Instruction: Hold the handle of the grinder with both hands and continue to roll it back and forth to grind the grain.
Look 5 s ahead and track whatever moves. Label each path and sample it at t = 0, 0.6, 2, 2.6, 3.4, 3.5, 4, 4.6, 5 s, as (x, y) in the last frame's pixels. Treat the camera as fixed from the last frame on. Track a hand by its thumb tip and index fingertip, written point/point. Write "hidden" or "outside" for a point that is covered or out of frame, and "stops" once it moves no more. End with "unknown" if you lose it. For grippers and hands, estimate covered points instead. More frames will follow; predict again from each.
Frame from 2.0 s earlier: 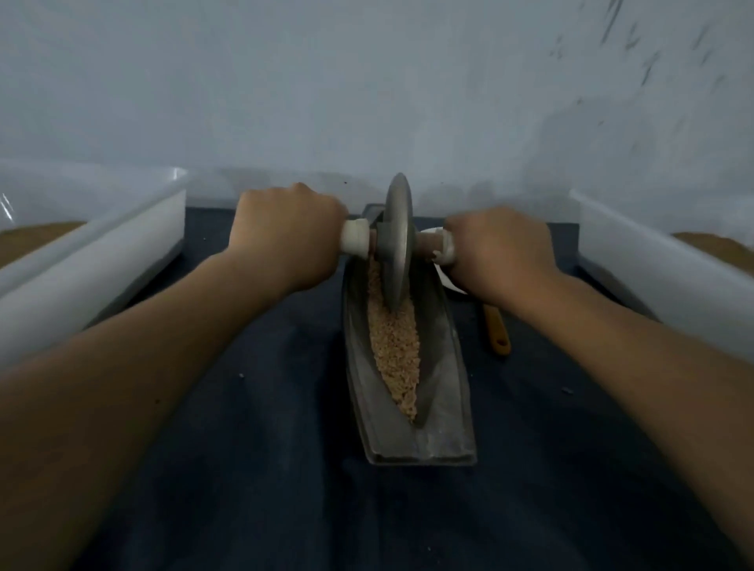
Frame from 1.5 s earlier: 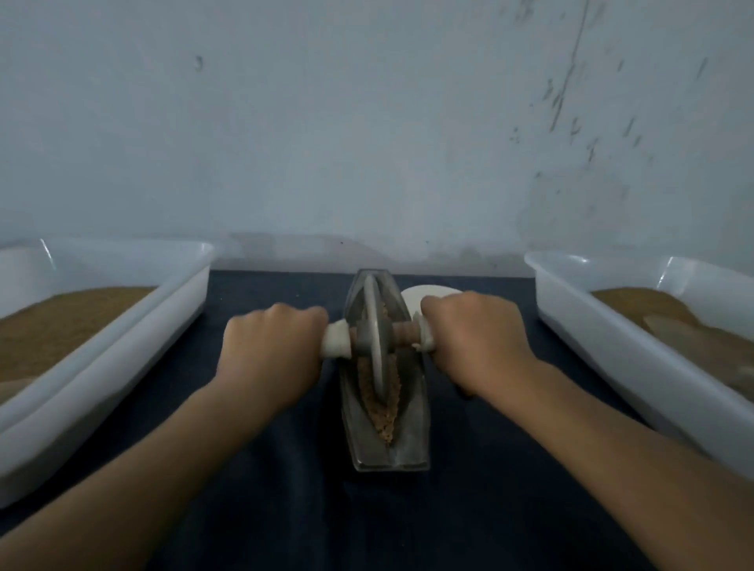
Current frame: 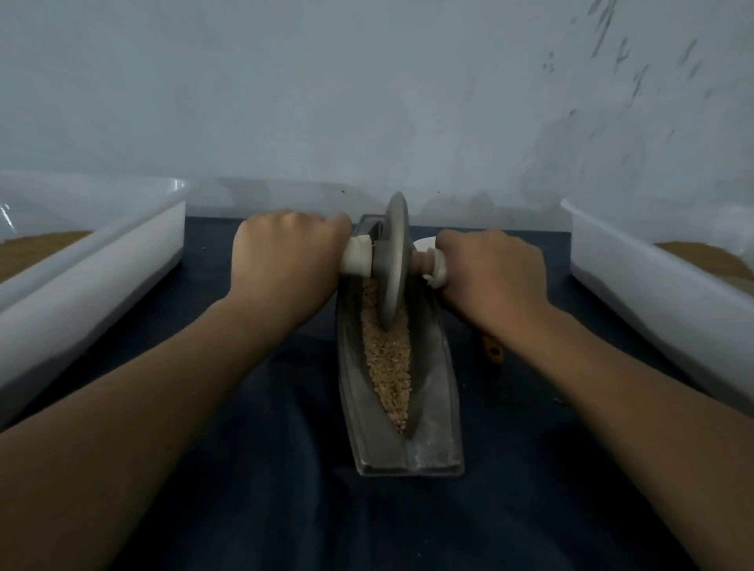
metal grinder wheel with wooden handles: (396, 260) (401, 314) (380, 251) (395, 289) (404, 315) (403, 307) (385, 280) (382, 262) (393, 280)
left hand: (309, 260)/(315, 260) (280, 354)/(299, 321) (310, 250)/(304, 254) (288, 275)/(283, 272) (275, 324)/(258, 317) (280, 308)/(267, 303) (305, 281)/(301, 279) (301, 268)/(296, 269) (308, 274)/(302, 270)
right hand: (435, 277)/(451, 273) (482, 344)/(491, 319) (449, 248)/(450, 246) (460, 301)/(481, 293) (495, 333)/(509, 316) (478, 324)/(496, 311) (452, 291)/(467, 281) (451, 265)/(462, 261) (444, 290)/(431, 271)

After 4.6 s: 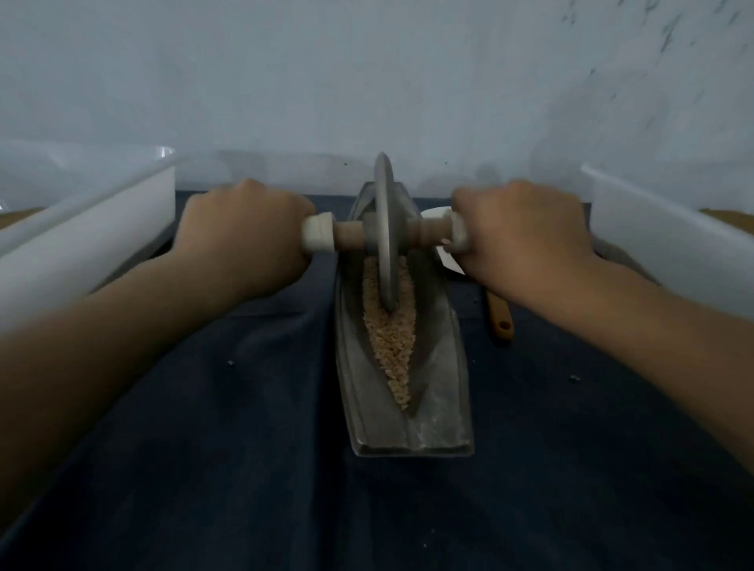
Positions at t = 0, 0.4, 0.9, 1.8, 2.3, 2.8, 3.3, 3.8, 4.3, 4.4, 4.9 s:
metal grinder wheel with wooden handles: (385, 232) (397, 250) (398, 240) (387, 223) (416, 270) (412, 260) (402, 220) (403, 226) (408, 259) (403, 231) (402, 265)
left hand: (299, 240)/(293, 241) (305, 244)/(298, 240) (303, 232)/(298, 236) (302, 225)/(304, 225) (268, 266)/(264, 260) (289, 251)/(279, 243) (301, 207)/(304, 208) (300, 213)/(302, 215) (298, 248)/(297, 242) (320, 217)/(320, 214) (298, 258)/(295, 252)
right hand: (460, 235)/(473, 229) (454, 261)/(439, 240) (452, 246)/(455, 236) (444, 221)/(440, 216) (490, 296)/(493, 273) (484, 289)/(495, 275) (473, 235)/(474, 232) (474, 239)/(476, 238) (487, 282)/(494, 269) (466, 248)/(471, 247) (493, 291)/(494, 269)

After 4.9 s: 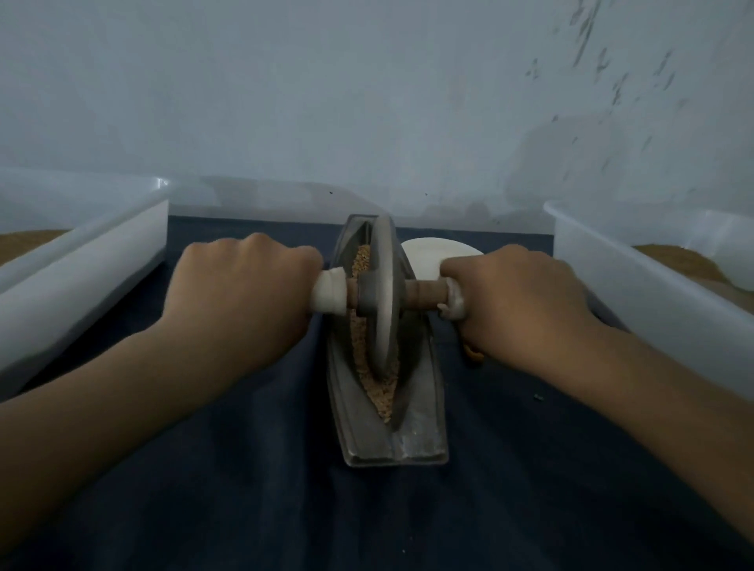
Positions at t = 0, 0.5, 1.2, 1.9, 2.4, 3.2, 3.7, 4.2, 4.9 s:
metal grinder wheel with wooden handles: (384, 294) (378, 297) (380, 298) (382, 287) (389, 301) (403, 306) (379, 276) (381, 255) (388, 271)
left hand: (288, 287)/(285, 282) (283, 301)/(274, 296) (281, 307)/(278, 298) (285, 292)/(281, 288) (273, 298)/(274, 285) (275, 290)/(281, 277) (293, 270)/(286, 270) (304, 243)/(307, 243) (299, 260)/(298, 260)
right hand: (467, 318)/(466, 298) (481, 327)/(479, 306) (477, 320)/(476, 301) (460, 302)/(466, 291) (474, 331)/(479, 313) (468, 340)/(469, 323) (455, 288)/(461, 286) (445, 269)/(442, 268) (457, 298)/(461, 292)

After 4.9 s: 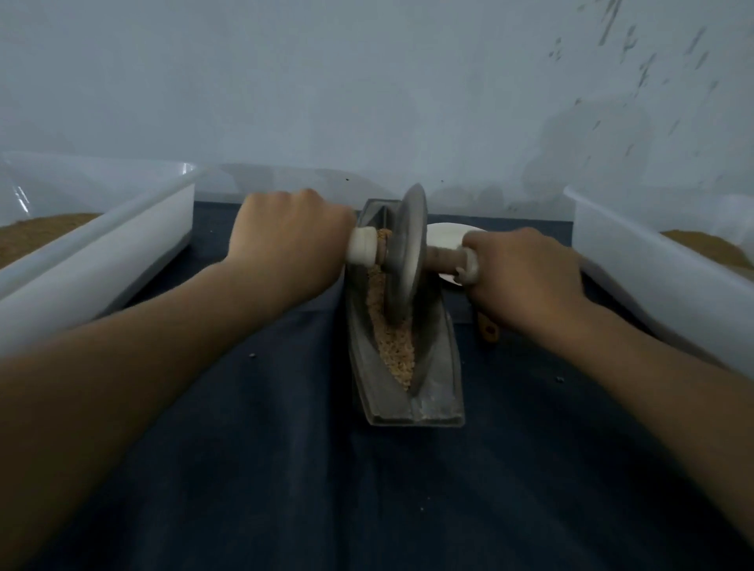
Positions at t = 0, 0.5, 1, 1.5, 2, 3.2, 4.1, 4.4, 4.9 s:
metal grinder wheel with wooden handles: (408, 253) (417, 284) (384, 242) (394, 247) (404, 286) (404, 257) (418, 289) (383, 231) (410, 278)
left hand: (321, 242)/(320, 242) (310, 267)/(298, 251) (324, 243)/(315, 243) (316, 244)/(310, 244) (292, 303)/(278, 286) (326, 240)/(321, 237) (298, 275)/(303, 260) (324, 236)/(318, 235) (302, 269)/(296, 263)
right hand: (475, 281)/(479, 274) (490, 310)/(502, 306) (465, 243)/(456, 245) (470, 256)/(465, 249) (509, 313)/(516, 292) (477, 277)/(489, 274) (490, 312)/(500, 302) (462, 227)/(452, 226) (486, 296)/(496, 284)

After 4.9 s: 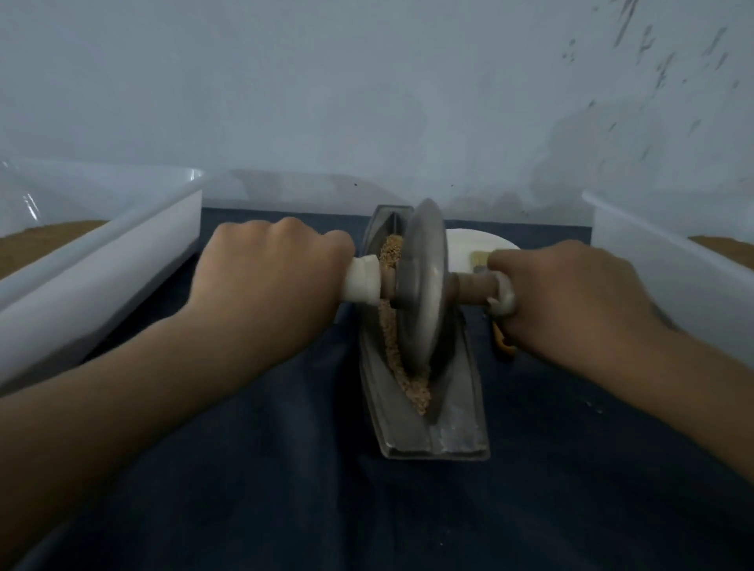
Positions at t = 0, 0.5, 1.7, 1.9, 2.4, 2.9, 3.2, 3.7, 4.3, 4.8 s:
metal grinder wheel with wooden handles: (423, 286) (417, 289) (408, 255) (420, 291) (418, 254) (406, 241) (414, 277) (400, 241) (413, 236) (417, 277)
left hand: (310, 277)/(304, 271) (312, 284)/(311, 275) (335, 249)/(329, 250) (306, 297)/(302, 278) (333, 240)/(334, 241) (337, 232)/(335, 234) (325, 274)/(325, 268) (335, 235)/(331, 237) (343, 223)/(342, 223) (326, 268)/(319, 265)
right hand: (503, 305)/(514, 293) (517, 319)/(527, 305) (476, 265)/(494, 268) (505, 313)/(529, 304) (474, 272)/(492, 277) (461, 257)/(471, 261) (489, 301)/(511, 298) (465, 251)/(466, 253) (464, 253)/(469, 258) (480, 289)/(501, 287)

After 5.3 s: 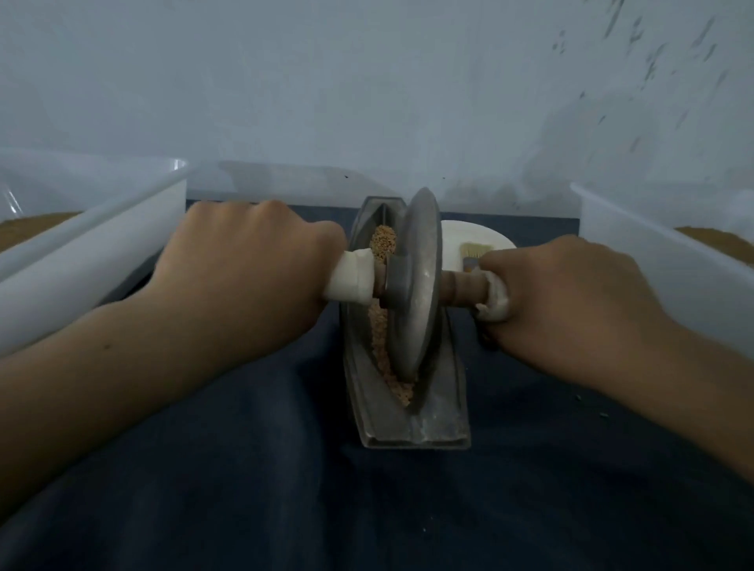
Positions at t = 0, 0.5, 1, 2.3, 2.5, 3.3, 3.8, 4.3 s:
metal grinder wheel with wooden handles: (416, 283) (398, 241) (399, 231) (397, 236) (401, 246) (412, 283) (399, 245) (399, 230)
left hand: (292, 278)/(290, 263) (319, 234)/(318, 232) (322, 218)/(322, 223) (319, 229)/(320, 231) (318, 236)/(318, 236) (291, 276)/(298, 264) (319, 239)/(322, 237) (325, 217)/(330, 218)
right hand: (485, 307)/(506, 306) (457, 264)/(475, 265) (451, 249)/(456, 252) (450, 249)/(454, 252) (459, 262)/(469, 265) (482, 295)/(504, 300) (456, 263)/(470, 264) (449, 246)/(454, 250)

